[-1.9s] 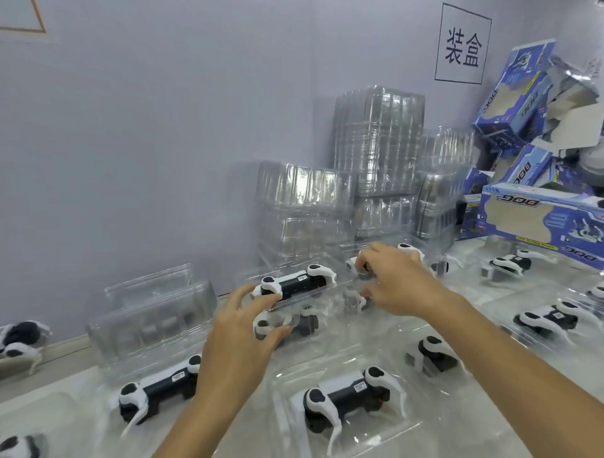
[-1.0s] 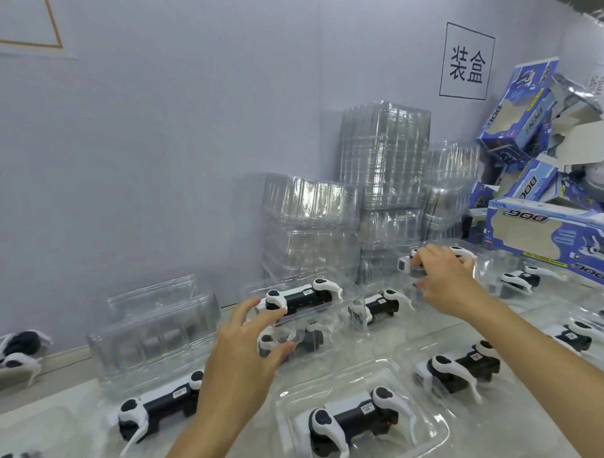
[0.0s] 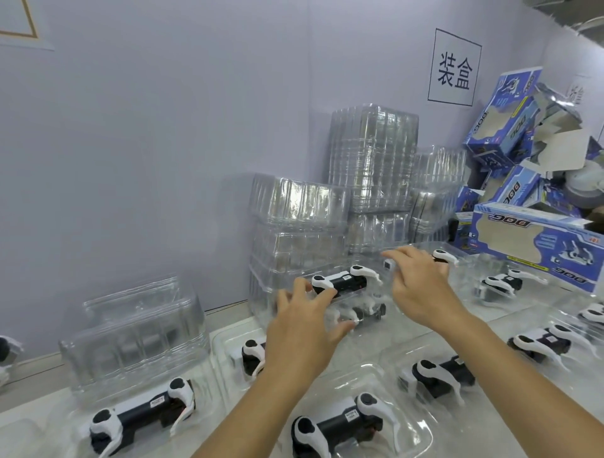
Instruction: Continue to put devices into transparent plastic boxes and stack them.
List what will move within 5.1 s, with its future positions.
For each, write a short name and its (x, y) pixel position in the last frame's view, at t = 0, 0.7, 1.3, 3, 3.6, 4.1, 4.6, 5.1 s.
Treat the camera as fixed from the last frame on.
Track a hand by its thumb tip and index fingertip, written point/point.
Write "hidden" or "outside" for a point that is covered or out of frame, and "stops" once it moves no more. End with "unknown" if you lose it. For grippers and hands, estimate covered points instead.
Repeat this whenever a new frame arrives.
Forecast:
clear plastic tray with robot dog: outside outside outside (246, 326) (277, 309) stops
clear plastic tray: (133, 305) (133, 305) (133, 305) (133, 305) (133, 305) (138, 308) (136, 279) (127, 274)
left hand: (355, 316)/(337, 284) (1, 423)/outside outside (180, 305)/(166, 286) (145, 303)/(155, 299) (120, 317)/(121, 322) (106, 284)/(113, 277) (93, 288)/(91, 283)
right hand: (395, 268)/(380, 250) (327, 275)/(318, 264) (20, 437)/(15, 408) (199, 292)/(192, 268) (204, 314)/(199, 291) (191, 306)/(181, 291) (187, 309)/(179, 293) (192, 313)/(186, 271)

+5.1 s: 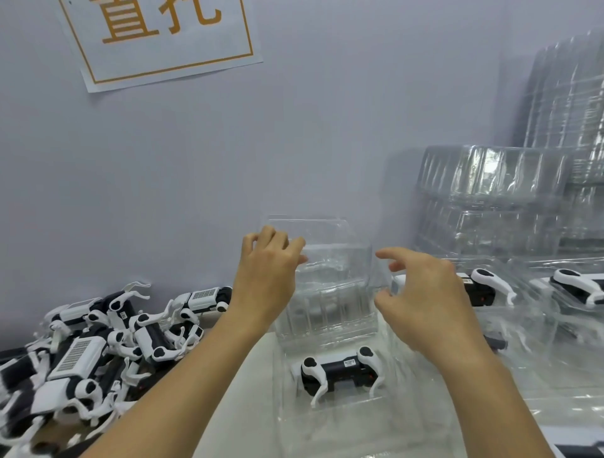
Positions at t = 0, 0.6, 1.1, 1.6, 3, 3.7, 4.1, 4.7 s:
clear plastic tray: (319, 247) (210, 289) (160, 451) stops
black and white robot dog: (176, 379) (176, 379) (154, 382) (165, 368) (188, 349) (172, 322) (169, 317) (203, 306)
left hand: (295, 257)/(293, 253) (172, 296)/(184, 293) (142, 420)/(148, 413) (181, 365)/(177, 351) (164, 323)/(171, 318) (126, 365)/(112, 323) (130, 349)/(119, 319) (122, 309)/(128, 288)
right hand: (385, 288)/(375, 247) (366, 285)/(359, 272) (337, 288)/(325, 277) (316, 299)/(301, 292) (200, 416)/(211, 384) (186, 406)/(198, 348) (159, 343)/(153, 292) (193, 327)/(182, 304)

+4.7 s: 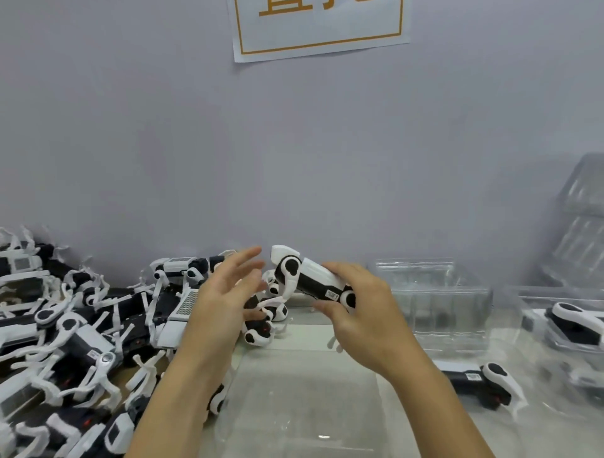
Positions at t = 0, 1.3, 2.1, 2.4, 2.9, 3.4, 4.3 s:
clear plastic tray: (304, 401) (304, 401) (288, 425) (289, 424) (291, 427) (302, 434) (304, 433)
black and white robot dog: (314, 281) (323, 336) (295, 366) (296, 366) (296, 371) (297, 380) (294, 389)
left hand: (258, 266)/(267, 246) (253, 345)/(268, 339) (248, 347)/(273, 347) (263, 339)/(274, 351) (264, 346)/(268, 343) (260, 364)/(265, 344) (271, 382)/(261, 370)
right hand: (316, 299)/(311, 274) (298, 338)/(287, 306) (271, 381)/(258, 346) (273, 381)/(259, 345) (274, 387)/(267, 353) (276, 395)/(275, 354) (279, 402)/(282, 364)

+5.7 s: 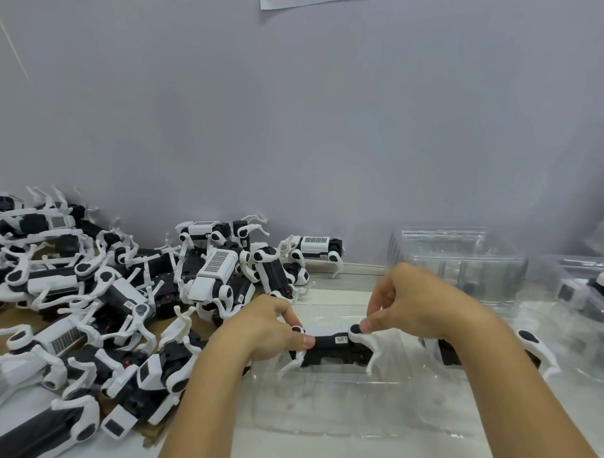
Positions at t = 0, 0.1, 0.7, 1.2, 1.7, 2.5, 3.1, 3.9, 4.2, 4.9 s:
left hand: (314, 336)/(297, 328) (315, 335)/(298, 328) (315, 333)/(300, 328) (319, 336)/(302, 325) (331, 350)/(325, 321) (329, 336)/(317, 324) (289, 294)/(299, 293) (282, 300)/(302, 302) stops
right hand: (353, 329)/(371, 322) (354, 329)/(373, 322) (361, 359)/(371, 329) (340, 340)/(350, 316) (321, 345)/(320, 330) (346, 327)/(362, 326) (292, 323)/(299, 309) (321, 318)/(323, 310) (338, 338)/(343, 323) (313, 344)/(316, 295)

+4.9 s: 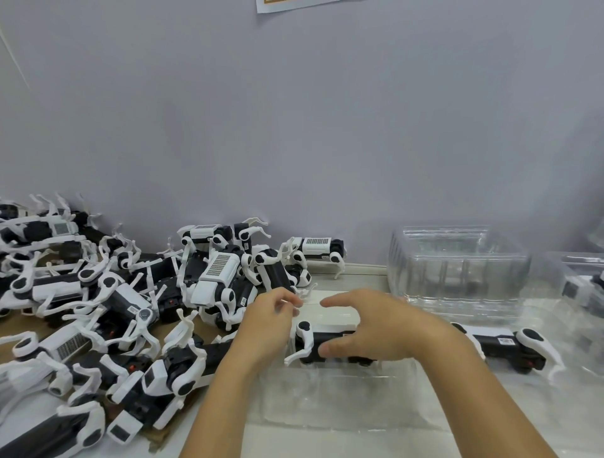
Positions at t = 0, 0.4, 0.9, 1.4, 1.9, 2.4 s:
clear plastic tray: (333, 381) (334, 381) (325, 374) (332, 365) (341, 281) (341, 268)
black and white robot dog: (335, 344) (335, 344) (334, 341) (337, 338) (328, 276) (329, 259)
left hand: (283, 302)/(302, 304) (284, 300)/(302, 304) (289, 302)/(301, 302) (341, 395)/(349, 321) (348, 324)/(329, 257) (346, 318)/(327, 265)
right hand: (316, 347)/(318, 296) (326, 331)/(322, 282) (344, 379)/(346, 305) (362, 399)/(365, 365) (390, 340)/(383, 298) (395, 315)/(387, 275)

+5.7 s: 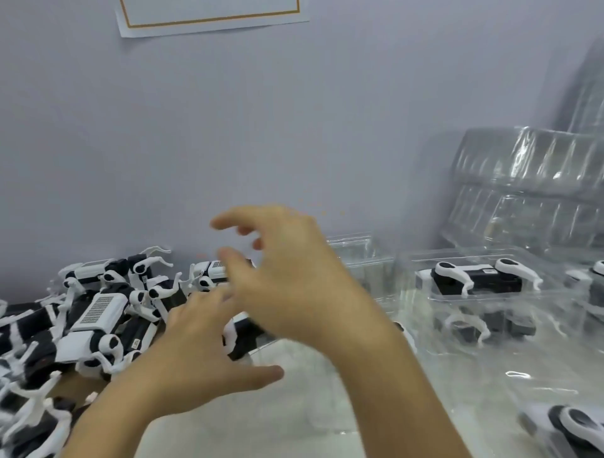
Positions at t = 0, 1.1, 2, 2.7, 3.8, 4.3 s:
clear plastic tray: (260, 340) (229, 329) (294, 315) (376, 300) (363, 304) (349, 309)
black and white robot dog: (247, 335) (220, 327) (287, 311) (376, 292) (361, 294) (351, 297)
left hand: (282, 383)/(276, 290) (226, 370)/(224, 301) (299, 370)/(295, 290) (387, 332)/(379, 282) (359, 398)/(344, 303) (338, 380)/(293, 283)
right hand: (223, 246)/(208, 215) (484, 327)/(474, 305) (482, 320)/(481, 304) (496, 298)/(483, 299) (405, 326)/(387, 264) (391, 343)/(385, 304)

